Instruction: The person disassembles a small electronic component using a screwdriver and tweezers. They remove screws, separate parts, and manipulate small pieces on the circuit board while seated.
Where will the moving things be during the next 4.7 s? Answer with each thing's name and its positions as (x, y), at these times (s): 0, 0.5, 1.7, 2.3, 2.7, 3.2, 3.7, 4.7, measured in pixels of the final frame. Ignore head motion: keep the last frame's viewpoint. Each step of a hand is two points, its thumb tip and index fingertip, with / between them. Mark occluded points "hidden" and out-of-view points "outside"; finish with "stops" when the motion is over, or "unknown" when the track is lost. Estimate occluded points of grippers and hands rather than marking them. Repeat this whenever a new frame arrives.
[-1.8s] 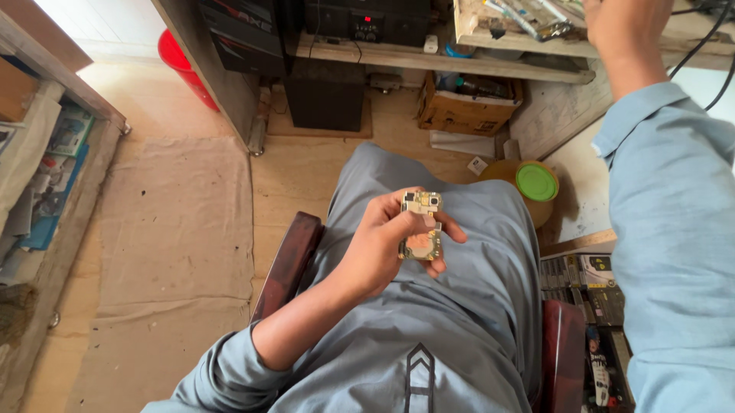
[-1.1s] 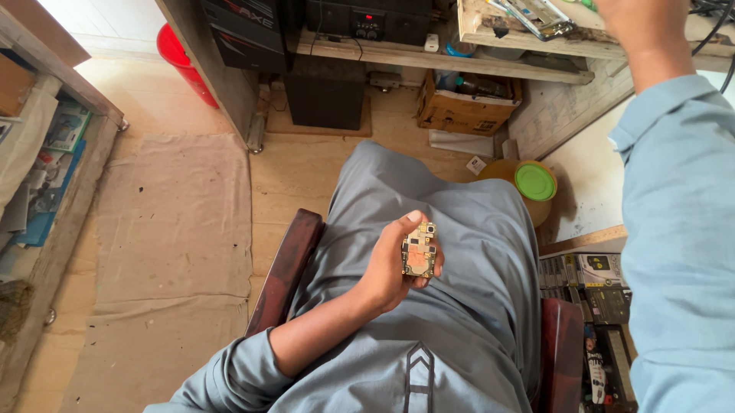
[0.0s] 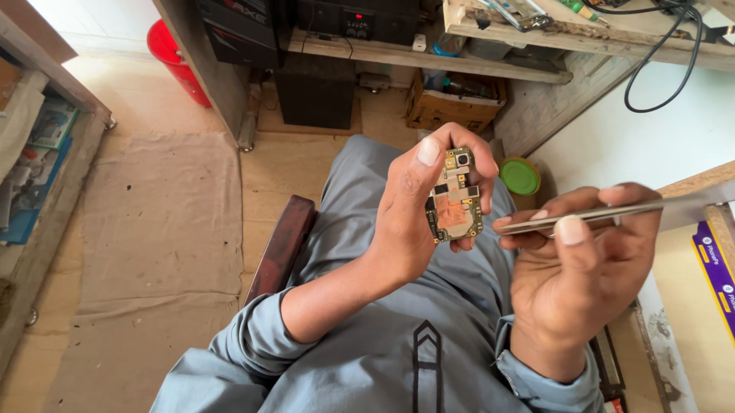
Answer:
small phone circuit board: (455, 197) (457, 200) (470, 192) (469, 190) (464, 197) (460, 202) stops
metal tweezers: (583, 217) (594, 253) (594, 207) (600, 209) (607, 211) (611, 230) (614, 245) (609, 255)
left hand: (426, 140)/(485, 173) (422, 137)/(492, 184) (522, 208)/(500, 187) (520, 204)/(503, 176) (498, 179)/(500, 171) (456, 150)/(491, 178) (441, 142)/(488, 180) (423, 137)/(500, 177)
right hand: (577, 218)/(604, 194) (560, 246)/(605, 230) (567, 211)/(595, 202) (575, 207)/(586, 209) (575, 209)/(586, 208) (570, 225)/(581, 216) (564, 230)/(584, 217) (554, 235)/(581, 222)

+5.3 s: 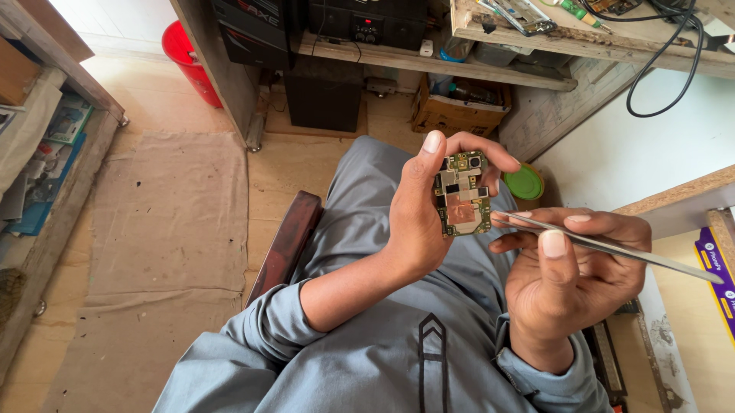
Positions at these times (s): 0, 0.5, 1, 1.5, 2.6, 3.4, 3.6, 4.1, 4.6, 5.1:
small phone circuit board: (464, 194) (468, 196) (468, 200) (466, 202) (463, 198) (464, 198) (466, 196) (467, 199) (466, 195) (501, 187)
metal tweezers: (609, 247) (606, 256) (580, 273) (568, 276) (572, 268) (573, 267) (575, 271) (571, 274) (575, 230) (610, 237)
left hand: (427, 133)/(503, 174) (436, 136)/(502, 175) (440, 146)/(499, 181) (441, 156)/(499, 183) (435, 146)/(495, 178) (437, 146)/(498, 178) (439, 145)/(498, 177) (436, 139)/(495, 181) (433, 137)/(486, 174) (463, 148)/(522, 143)
right hand: (556, 228)/(581, 218) (552, 231)/(578, 223) (531, 235)/(558, 229) (521, 236)/(546, 227) (525, 225)/(547, 218) (528, 227)/(550, 221) (529, 228)/(551, 220) (524, 234)/(547, 223) (533, 221)/(539, 215) (563, 221)/(575, 211)

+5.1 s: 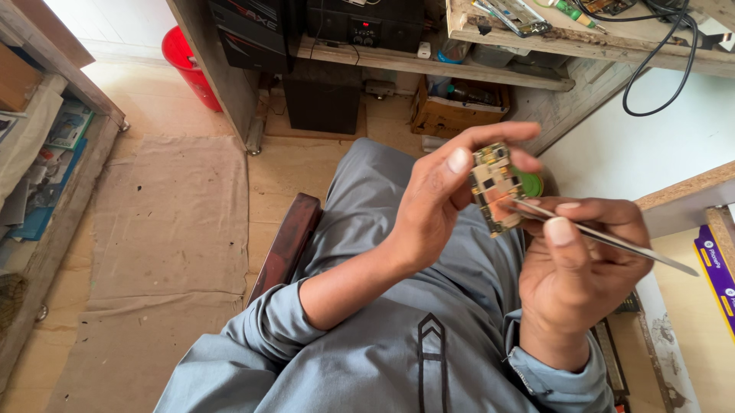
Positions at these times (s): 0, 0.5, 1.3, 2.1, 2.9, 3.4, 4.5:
small phone circuit board: (496, 188) (514, 192) (511, 209) (512, 232) (516, 233) (512, 236) (515, 221)
metal tweezers: (604, 237) (617, 261) (651, 279) (647, 291) (627, 311) (621, 317) (627, 302)
left hand: (457, 151)/(517, 145) (484, 194)/(535, 163) (469, 208)/(544, 182) (469, 223)/(548, 206) (475, 241)/(540, 202) (470, 228)/(540, 206) (475, 223)/(542, 193)
right hand: (558, 222)/(569, 212) (577, 235)/(587, 234) (625, 259)/(644, 255) (612, 271)/(635, 267) (585, 279)/(607, 267) (577, 285)/(596, 274) (574, 262)/(590, 256)

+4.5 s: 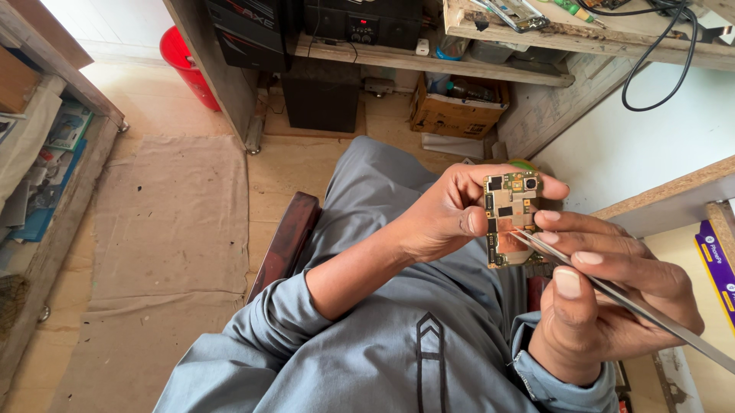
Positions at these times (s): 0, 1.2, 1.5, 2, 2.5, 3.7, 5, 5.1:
small phone circuit board: (513, 219) (526, 198) (526, 201) (528, 193) (535, 194) (544, 198) (537, 198) (537, 198)
metal tweezers: (626, 301) (637, 291) (639, 288) (642, 280) (638, 270) hidden hidden hidden
left hand: (473, 221)/(541, 191) (511, 222)/(544, 167) (513, 235)/(538, 174) (519, 230)/(542, 162) (528, 231)/(543, 157) (538, 244)/(552, 161) (534, 240)/(542, 168) (532, 238)/(540, 166)
right hand: (573, 261)/(589, 254) (594, 254)/(610, 247) (603, 255)/(619, 249) (604, 249)/(617, 244) (730, 309)/(665, 261) (551, 219)/(567, 207) (541, 207)/(558, 205) (541, 204)/(557, 200)

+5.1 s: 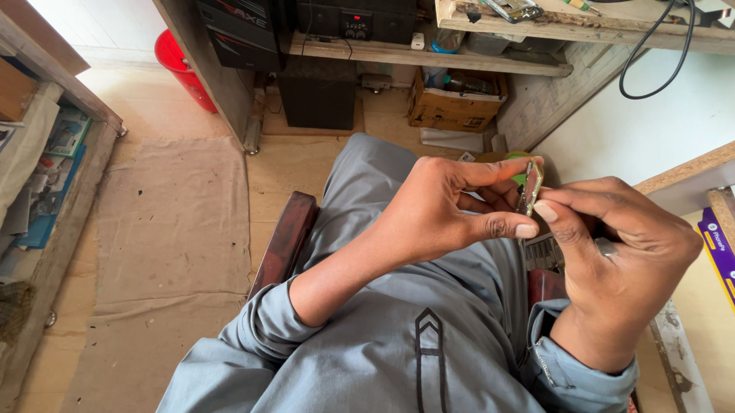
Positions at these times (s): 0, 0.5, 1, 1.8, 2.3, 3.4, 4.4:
small phone circuit board: (532, 190) (524, 189) (531, 192) (534, 194) (535, 201) (535, 219) (534, 203)
metal tweezers: hidden (590, 247) (599, 248) (575, 266) (571, 268) (588, 280) (571, 274)
left hand: (528, 231)/(535, 158) (523, 225)/(529, 158) (525, 230)/(540, 163) (530, 230)/(537, 160) (529, 240)/(534, 182) (524, 248)/(545, 196) (528, 246)/(538, 177)
right hand: (536, 197)/(553, 192) (535, 192)/(549, 186) (536, 194)/(551, 190) (540, 197)/(559, 194) (536, 207)/(559, 208) (542, 219)/(556, 209) (538, 208)/(560, 208)

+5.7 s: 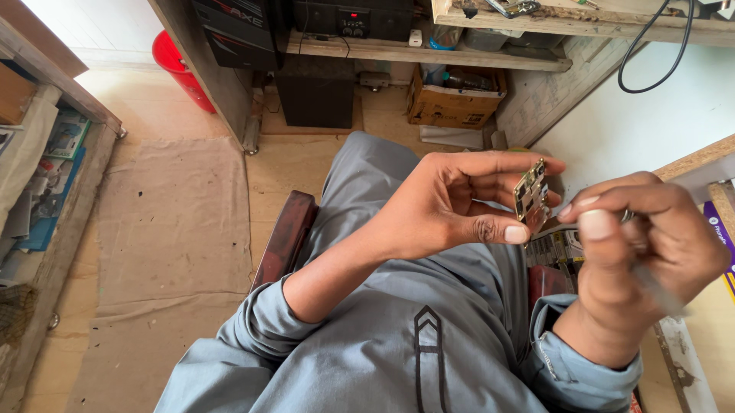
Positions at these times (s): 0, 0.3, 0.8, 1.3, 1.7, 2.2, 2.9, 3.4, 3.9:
small phone circuit board: (532, 200) (538, 214) (540, 222) (536, 219) (526, 210) (529, 217) (533, 222) (530, 212) (526, 211)
metal tweezers: (645, 278) (592, 287) (598, 301) (590, 315) (573, 302) (588, 294) (595, 308) (583, 309) (585, 299)
left hand: (523, 241)/(547, 169) (521, 253)/(552, 191) (516, 258)/(546, 203) (517, 259)/(547, 199) (516, 252)/(544, 196) (514, 257)/(541, 201) (514, 261)/(543, 205) (515, 255)/(543, 191) (513, 255)/(540, 196)
right hand: (592, 213)/(596, 219) (537, 223)/(565, 225) (538, 231)/(558, 226) (540, 234)/(555, 225) (530, 218)/(541, 213) (536, 218)/(547, 218) (541, 232)/(550, 229) (533, 228)/(546, 217) (528, 221)/(543, 211)

